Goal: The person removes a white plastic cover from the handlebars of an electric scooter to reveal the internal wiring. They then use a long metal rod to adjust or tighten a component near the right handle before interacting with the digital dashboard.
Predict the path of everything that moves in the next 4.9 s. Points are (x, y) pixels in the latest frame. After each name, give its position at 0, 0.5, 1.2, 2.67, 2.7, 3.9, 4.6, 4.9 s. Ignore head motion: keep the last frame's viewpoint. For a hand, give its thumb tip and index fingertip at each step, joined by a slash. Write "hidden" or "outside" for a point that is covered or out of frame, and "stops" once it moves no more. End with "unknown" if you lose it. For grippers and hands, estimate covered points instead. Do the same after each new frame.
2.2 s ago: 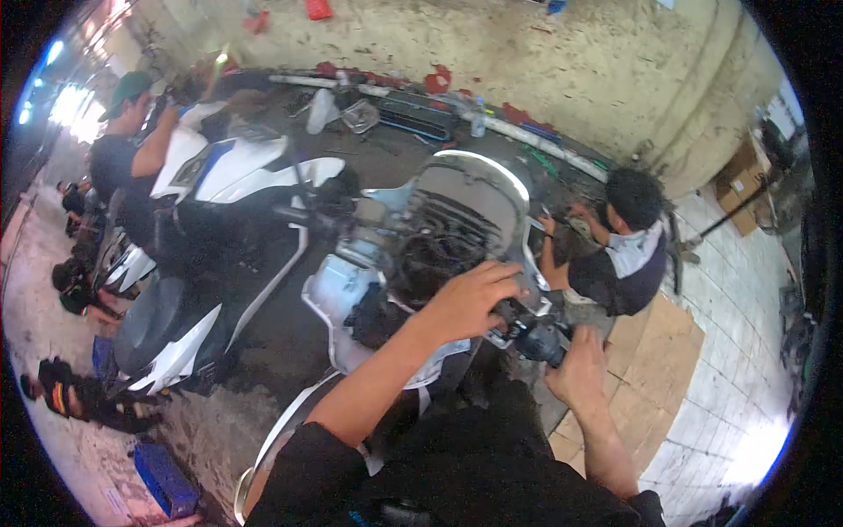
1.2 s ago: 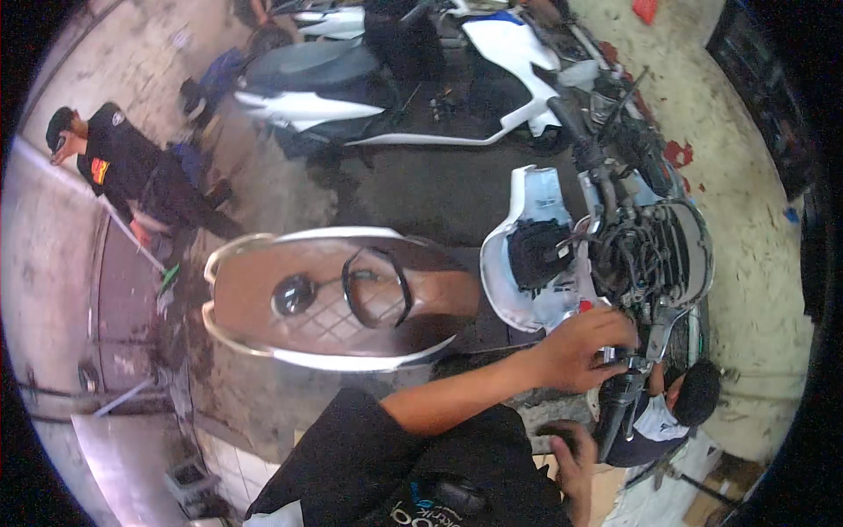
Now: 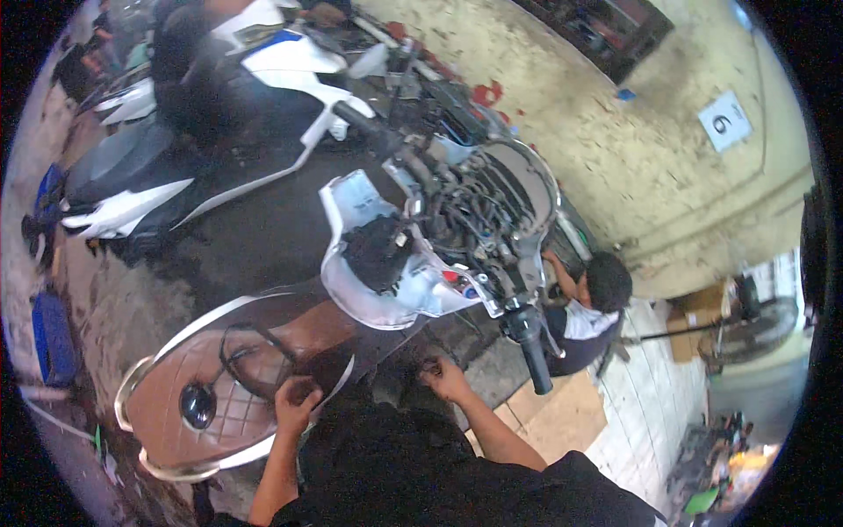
metal T-handle socket wrench: hidden hidden hidden hidden hidden (378, 297) (446, 420) (410, 397)
left hand: (322, 392)/(312, 380) (360, 363)/(358, 345) (380, 390)/(380, 368) (377, 427)/(368, 419) (377, 428)/(368, 420) (373, 436)/(358, 433) (423, 423)/(416, 416) (434, 410)/(437, 406)
right hand: (419, 375)/(429, 363) (588, 374)/(569, 366) (594, 373)/(566, 359) (440, 408)/(447, 403) (438, 402)/(446, 397) (395, 324)/(401, 313) (454, 424)/(462, 419) (443, 431)/(443, 419)

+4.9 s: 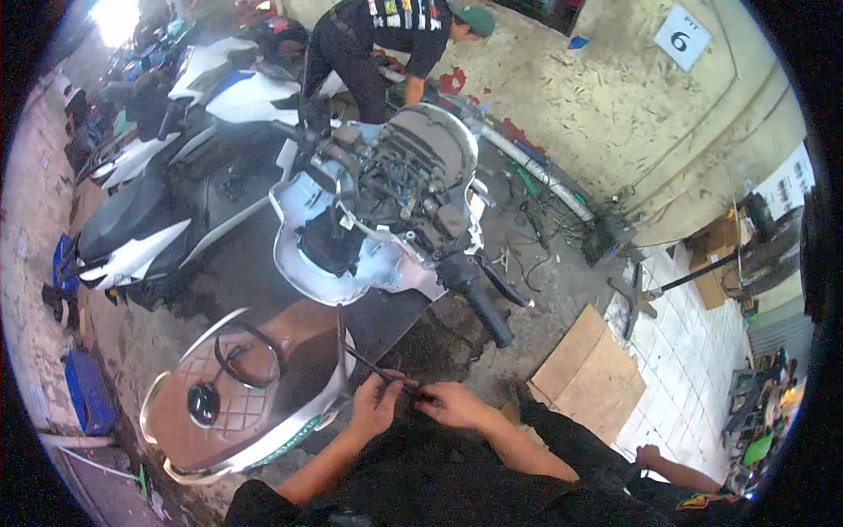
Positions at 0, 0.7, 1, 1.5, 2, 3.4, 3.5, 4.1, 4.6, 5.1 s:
metal T-handle socket wrench: (378, 370) (614, 224) (590, 200) (566, 200) (566, 193) (573, 206) (576, 204) (562, 340) (551, 320) (550, 325)
left hand: (399, 379)/(404, 376) (455, 336)/(469, 309) (491, 323)/(498, 294) (502, 323)/(506, 299) (502, 318)/(505, 299) (487, 246)/(518, 257) (491, 249)/(520, 262) (427, 270)/(432, 262) (438, 235)/(455, 230) (434, 233)/(444, 229)
right hand: (419, 404)/(421, 393) (564, 227)/(600, 194) (529, 202)/(563, 182) (502, 210)/(529, 194) (498, 209)/(513, 195) (503, 215)/(524, 207) (503, 212)/(523, 206) (558, 319)/(551, 321) (537, 309)/(532, 314) (536, 308)/(532, 312)

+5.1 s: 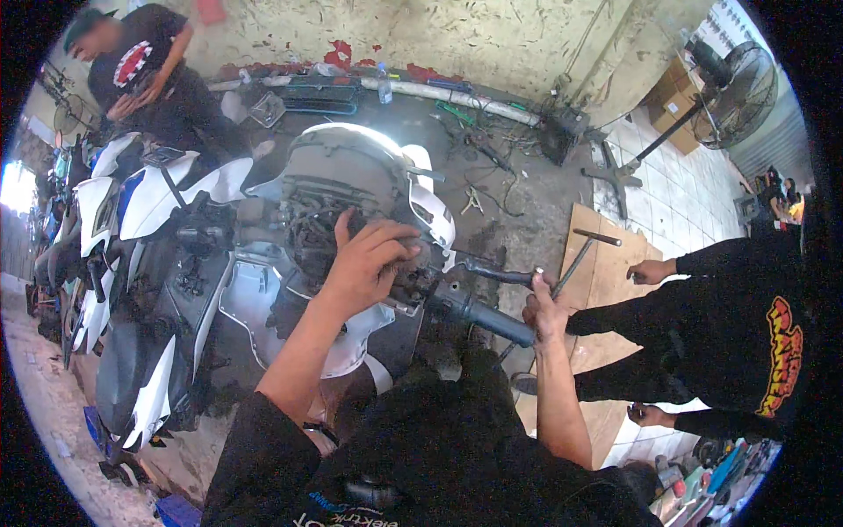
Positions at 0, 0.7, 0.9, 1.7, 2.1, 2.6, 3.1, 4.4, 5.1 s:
metal T-handle socket wrench: (560, 283) (658, 272) (655, 221) (529, 176) (535, 185) (508, 204) (534, 204) (487, 251) (429, 226)
left hand: (399, 264)/(409, 257) (404, 263)/(416, 254) (404, 262)/(417, 255) (413, 261)/(420, 253) (412, 260)/(421, 252) (413, 261)/(421, 251) (413, 261)/(422, 253) (417, 260)/(422, 252) (403, 263)/(411, 236)
right hand: (538, 274)/(536, 277) (666, 273)/(636, 247) (669, 232)/(613, 230) (493, 217)/(463, 213) (477, 219)/(477, 203) (437, 244)/(441, 205) (454, 236)/(457, 207) (450, 279)/(461, 240) (395, 289)/(436, 180)

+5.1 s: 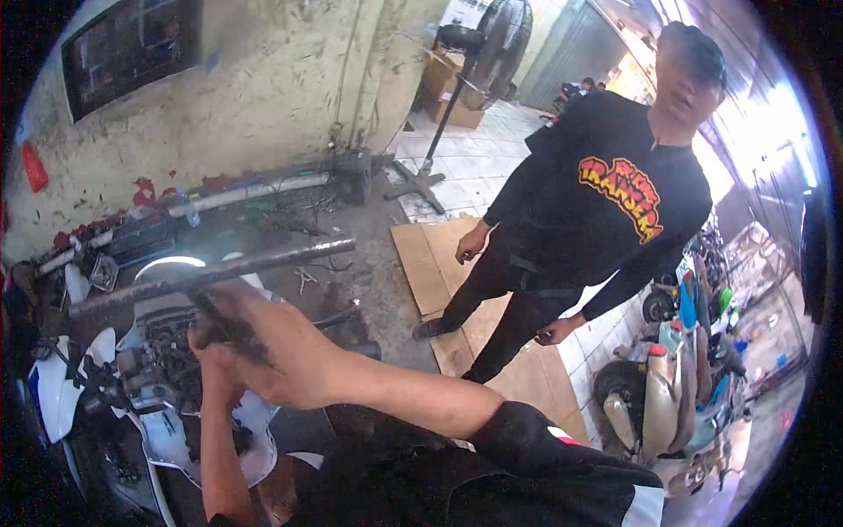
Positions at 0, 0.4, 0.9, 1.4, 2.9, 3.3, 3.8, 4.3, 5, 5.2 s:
metal T-handle socket wrench: (211, 300) (200, 316) (187, 336) (241, 342) (237, 348) (187, 355) (189, 355) (246, 331) (250, 291) (239, 304)
left hand: (252, 352)/(247, 327) (247, 346)/(237, 321) (256, 347)/(257, 335) (264, 339)/(264, 325) (259, 345)/(259, 335) (258, 346)/(256, 334) (256, 350)/(259, 337) (264, 348)/(266, 336) (317, 394)/(312, 387) (404, 377)/(392, 356)
right hand: (215, 350)/(201, 270) (155, 385)/(96, 300) (208, 334)/(221, 293) (186, 233)/(179, 211) (216, 275)/(233, 290) (200, 401)/(202, 307) (160, 360)/(208, 299) (217, 228)/(266, 231) (227, 213)/(259, 218) (219, 220)/(247, 225)

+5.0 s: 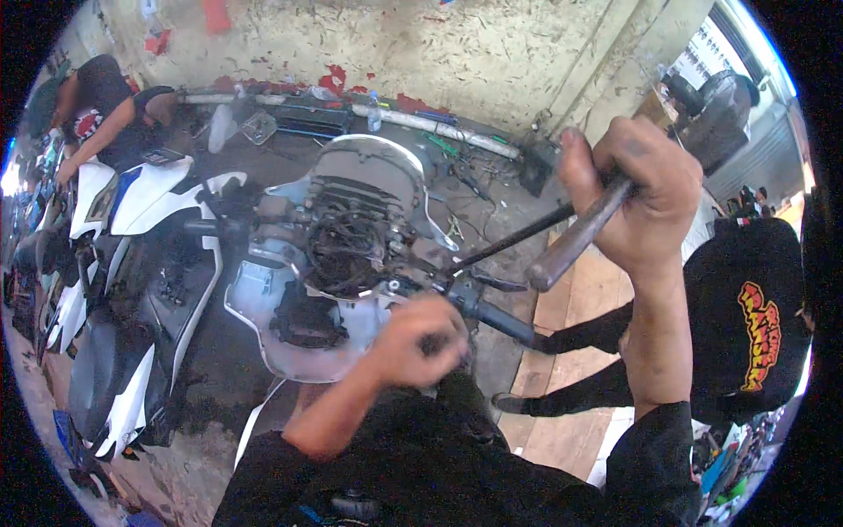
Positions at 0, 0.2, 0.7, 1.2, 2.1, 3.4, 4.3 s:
metal T-handle socket wrench: (547, 221) (527, 226) (518, 227) (503, 218) (499, 218) (498, 215) (517, 252)
left hand: (462, 341)/(462, 333) (527, 370)/(525, 345) (537, 339)/(535, 332) (536, 338)/(534, 327) (534, 340)/(534, 328) (531, 333)/(536, 331) (531, 310)/(540, 322)
right hand: (568, 143)/(600, 169) (556, 143)/(586, 167) (540, 154)/(570, 165) (513, 188)/(556, 161) (509, 119)/(564, 155) (527, 99)/(585, 152) (561, 161)/(598, 188)

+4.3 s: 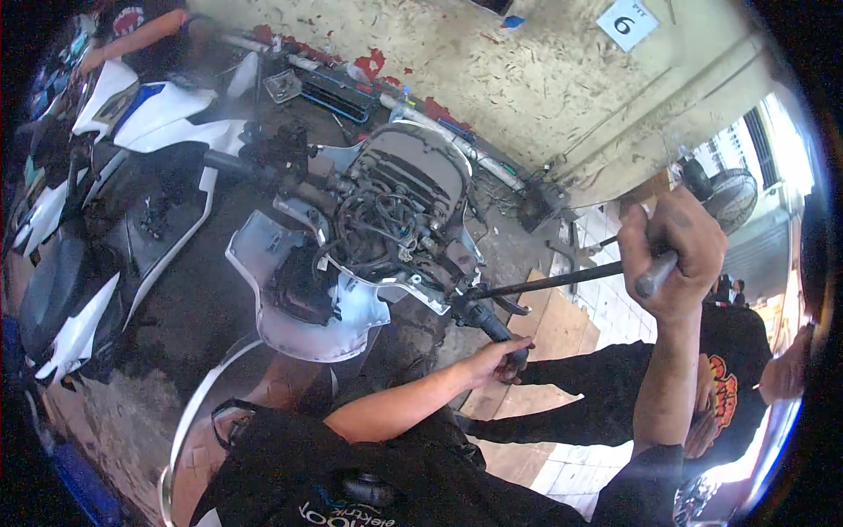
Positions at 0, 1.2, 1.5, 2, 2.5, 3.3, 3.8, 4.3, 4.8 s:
metal T-handle socket wrench: (580, 277) (625, 323) (623, 338) (624, 328) (631, 293) (600, 258) (586, 256) (586, 270) (555, 253)
left hand: (524, 335)/(528, 348) (506, 334)/(516, 345) (524, 324)/(536, 332) (528, 343)/(538, 350) (512, 355)/(519, 357) (518, 344)/(528, 352) (514, 342)/(523, 348) (499, 332)/(511, 343) (498, 322)/(510, 336)
right hand: (632, 216)/(656, 245) (599, 222)/(626, 251) (594, 255)/(628, 273) (606, 256)/(634, 277) (694, 257)/(693, 293) (656, 217)/(668, 253) (631, 203)/(643, 224) (607, 192)/(627, 205) (573, 202)/(595, 198)

